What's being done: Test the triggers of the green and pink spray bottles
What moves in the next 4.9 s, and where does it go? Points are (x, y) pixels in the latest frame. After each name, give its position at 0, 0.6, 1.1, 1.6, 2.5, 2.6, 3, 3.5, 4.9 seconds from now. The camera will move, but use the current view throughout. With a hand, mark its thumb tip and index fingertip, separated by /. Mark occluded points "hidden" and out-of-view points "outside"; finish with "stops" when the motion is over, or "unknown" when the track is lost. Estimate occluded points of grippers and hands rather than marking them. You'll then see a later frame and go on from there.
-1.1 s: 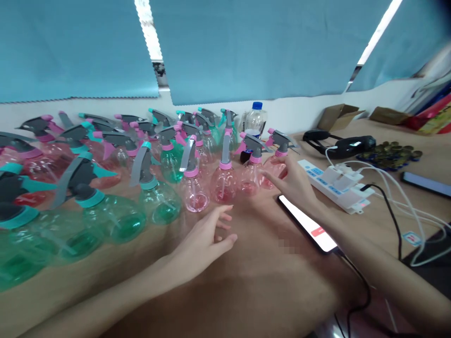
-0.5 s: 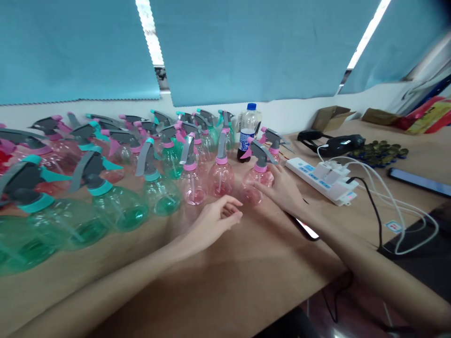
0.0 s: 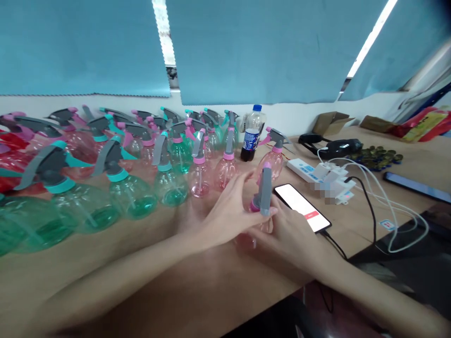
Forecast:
pink spray bottle with grey trigger head: (255, 214) (184, 217) (183, 209) (183, 205) (189, 205) (189, 205) (189, 206) (188, 206) hidden
left hand: (275, 211)/(258, 173) (199, 204)/(202, 192) (196, 200)/(195, 195) (198, 199)/(198, 191) (203, 201)/(211, 179) (203, 201)/(210, 179) (202, 202)/(210, 181) (198, 204)/(211, 182) unknown
right hand: (247, 223)/(256, 208) (207, 239)/(205, 206) (219, 239)/(213, 211) (220, 233)/(213, 208) (221, 232)/(214, 208) (221, 232)/(214, 208) (221, 232)/(215, 209) (223, 232)/(215, 208) (225, 231)/(219, 208)

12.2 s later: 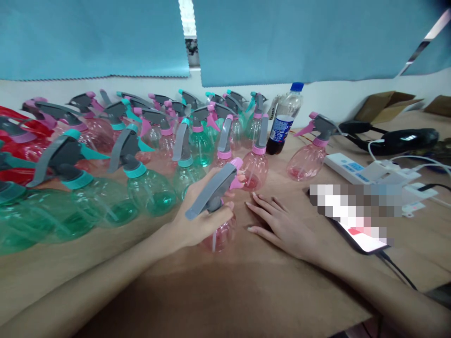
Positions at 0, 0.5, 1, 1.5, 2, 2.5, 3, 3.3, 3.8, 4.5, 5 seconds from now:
pink spray bottle with grey trigger head: (233, 214) (250, 215) (321, 203) (295, 160) (286, 153) stops
pink spray bottle with grey trigger head: (314, 151) (314, 151) (314, 151) (314, 151) (314, 151) (314, 151) (321, 149) (352, 164) (273, 211) (207, 230) (197, 229)
right hand: (250, 231)/(247, 204) (270, 230)/(258, 205) (304, 222)/(306, 195) (287, 172)/(294, 159) (280, 163)/(289, 151) (326, 156)/(327, 140) (313, 156)/(315, 140) (336, 188)/(341, 158) (260, 236)/(270, 205) (200, 289)/(214, 226) (237, 232)/(236, 216)

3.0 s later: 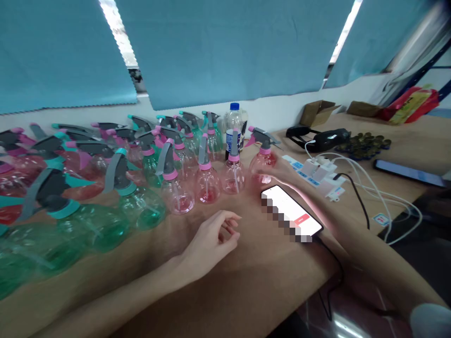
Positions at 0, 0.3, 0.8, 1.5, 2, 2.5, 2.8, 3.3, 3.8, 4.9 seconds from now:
pink spray bottle with grey trigger head: (264, 160) (276, 173) (218, 227) (148, 263) (134, 266) (129, 268) (130, 267) (134, 264) (145, 264) hidden
left hand: (236, 234)/(240, 224) (233, 225)/(231, 210) (215, 240)/(197, 219) (156, 244)/(156, 227) (145, 252)/(149, 241) (138, 257)/(143, 250) (141, 255)/(146, 239) (156, 252)/(150, 217) (158, 256)/(164, 219) unknown
right hand: (256, 167)/(257, 153) (263, 197)/(266, 169) (204, 255)/(215, 222) (139, 331)/(155, 257) (189, 255)/(189, 238) (194, 252)/(192, 239) (196, 253)/(194, 237) (196, 254)/(194, 232) (197, 253)/(195, 231) (199, 252)/(196, 229)

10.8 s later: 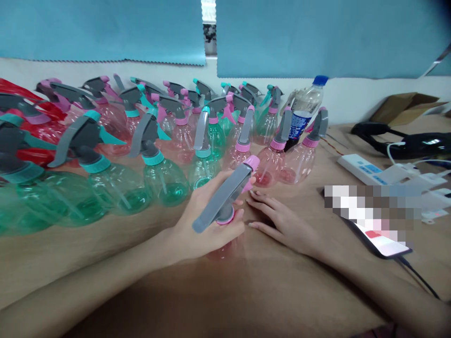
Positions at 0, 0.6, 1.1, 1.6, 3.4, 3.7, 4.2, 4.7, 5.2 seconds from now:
pink spray bottle with grey trigger head: (224, 218) (223, 219) (223, 219) (223, 219) hidden (224, 217) (248, 224) (349, 207) (349, 141)
right hand: (254, 226)/(247, 200) (254, 226)/(246, 200) (254, 225)/(247, 199) (253, 225)/(247, 200) (253, 227)/(247, 199) (253, 228)/(247, 199) (268, 282)/(251, 214) (327, 236)/(330, 195) (332, 159)/(337, 136)

